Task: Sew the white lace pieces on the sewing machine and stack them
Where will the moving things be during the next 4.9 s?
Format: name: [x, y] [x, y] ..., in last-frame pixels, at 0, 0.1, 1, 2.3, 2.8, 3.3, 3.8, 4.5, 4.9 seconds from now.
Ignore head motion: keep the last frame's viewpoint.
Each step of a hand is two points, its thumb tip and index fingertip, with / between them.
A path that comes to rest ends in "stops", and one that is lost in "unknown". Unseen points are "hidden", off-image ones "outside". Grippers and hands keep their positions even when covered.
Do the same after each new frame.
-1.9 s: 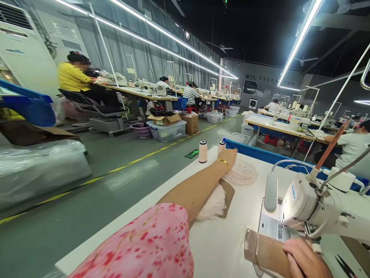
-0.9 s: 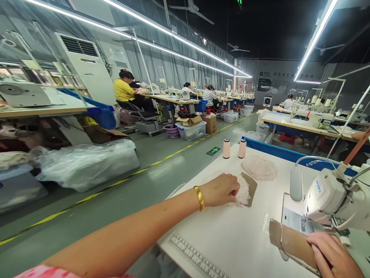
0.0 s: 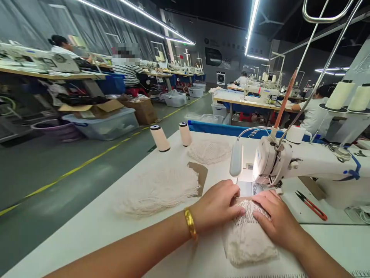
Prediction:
white lace piece: [249, 234] [249, 233] [250, 234] [265, 260] [255, 236] [256, 231] [258, 224] [256, 215] [260, 202]
left hand: [242, 207]/[235, 202] [242, 208]/[237, 206] [251, 207]/[255, 215] [267, 241]/[264, 249] [252, 205]/[250, 215] [252, 206]/[251, 212] [249, 207]/[250, 209] [249, 225]/[249, 213] [247, 201]/[249, 209]
right hand: [256, 210]/[249, 204] [256, 212]/[251, 209] [256, 211]/[255, 209] [262, 233]/[267, 242] [261, 198]/[259, 202] [263, 203]/[257, 208] [265, 200]/[255, 199] [263, 209]/[256, 203] [268, 206]/[261, 209]

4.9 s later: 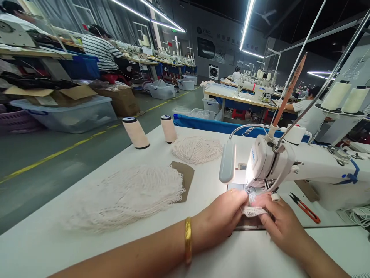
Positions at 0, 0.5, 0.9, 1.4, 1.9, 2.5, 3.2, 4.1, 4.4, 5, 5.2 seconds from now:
white lace piece: [253, 207] [255, 198] [252, 202] [252, 207] [249, 203] [252, 197] [247, 197] [246, 190] [245, 187] [243, 180] [243, 198]
left hand: [239, 206]/[242, 216] [241, 204]/[246, 213] [250, 211]/[245, 216] [248, 218]/[245, 230] [242, 217]/[244, 233] [248, 203]/[246, 212] [241, 219]/[241, 230] [240, 205]/[241, 216] [242, 199]/[241, 211] [240, 198]/[237, 197] [245, 208]/[231, 212]
right hand: [262, 212]/[254, 215] [264, 198]/[256, 199] [261, 201]/[255, 206] [255, 216]/[256, 228] [256, 220]/[261, 233] [259, 202]/[252, 205] [261, 222]/[250, 226] [264, 211]/[251, 211] [263, 207]/[250, 205] [261, 205]/[249, 196] [260, 212]/[245, 205]

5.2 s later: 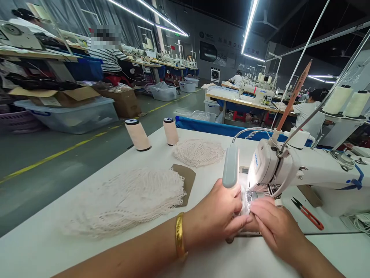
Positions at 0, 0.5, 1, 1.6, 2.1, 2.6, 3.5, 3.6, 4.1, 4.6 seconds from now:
white lace piece: [245, 202] [251, 227] [251, 225] [250, 213] [248, 201] [246, 190] [237, 200] [229, 216] [230, 247] [245, 248]
left hand: [247, 213]/[232, 217] [241, 217]/[240, 223] [247, 222]/[247, 229] [244, 210]/[247, 214] [242, 223]/[241, 235] [244, 209]/[240, 219] [232, 209]/[219, 216] [223, 199]/[216, 206] [230, 207]/[229, 212] [245, 209]/[249, 216]
right hand: [262, 217]/[247, 209] [270, 215]/[258, 216] [266, 220]/[259, 226] [269, 216]/[252, 212] [262, 226]/[249, 229] [266, 216]/[249, 211] [249, 228]/[233, 215] [244, 240]/[226, 231] outside [255, 218]/[256, 228]

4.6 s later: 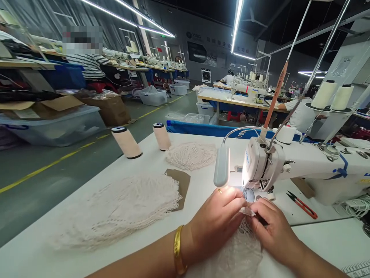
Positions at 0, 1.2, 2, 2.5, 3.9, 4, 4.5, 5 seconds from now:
white lace piece: [242, 244] [244, 248] [255, 247] [254, 239] [257, 228] [257, 226] [254, 201] [252, 200]
left hand: [240, 207]/[245, 213] [241, 204]/[241, 216] [238, 214]/[240, 216] [243, 215]/[240, 227] [244, 217]/[244, 215] [244, 214]/[244, 214] [238, 212]/[245, 212] [243, 213]/[245, 222]
right hand: [251, 214]/[253, 224] [252, 214]/[251, 218] [252, 210]/[258, 213] [256, 213]/[255, 217] [256, 204]/[246, 201] [257, 203]/[247, 200] [257, 206]/[254, 212] [253, 224]/[251, 228]

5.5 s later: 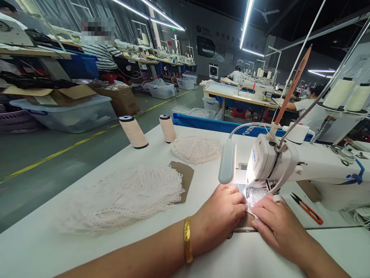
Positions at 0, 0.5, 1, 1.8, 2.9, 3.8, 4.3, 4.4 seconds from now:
white lace piece: [254, 197] [253, 195] [250, 194] [242, 193] [242, 193] [239, 189] [241, 184] [242, 182]
left hand: [244, 210]/[250, 214] [241, 212]/[248, 215] [242, 199]/[245, 206] [239, 220]/[232, 224] [243, 212]/[239, 223] [241, 205]/[244, 213] [245, 197]/[240, 205] [243, 193]/[240, 202]
right hand: [255, 219]/[254, 224] [257, 217]/[252, 219] [257, 209]/[250, 208] [257, 212]/[246, 206] [260, 209]/[249, 208] [259, 207]/[248, 202] [257, 205]/[249, 194] [258, 204]/[249, 195]

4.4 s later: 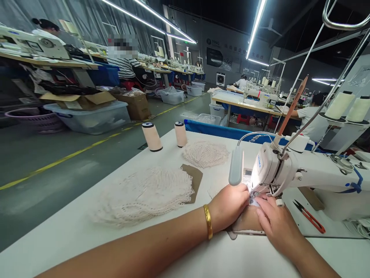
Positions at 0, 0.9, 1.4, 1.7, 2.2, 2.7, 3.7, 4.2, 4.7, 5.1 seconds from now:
white lace piece: [246, 186] [213, 153] [210, 154] [209, 154] [211, 155] [210, 155] [206, 155] stops
white lace piece: [145, 195] [145, 195] [145, 195] [145, 195] [145, 195] [145, 195] [242, 255] [247, 245] stops
left hand: [247, 198]/[244, 206] [201, 129]/[201, 132] unknown
right hand: [261, 209]/[253, 200] [259, 212]/[253, 202] [260, 212]/[254, 204] [260, 212]/[253, 204] [259, 213]/[254, 204] [260, 217]/[255, 206] [252, 254]/[243, 216] [251, 228]/[249, 216] [254, 220]/[252, 211] [254, 222]/[253, 214]

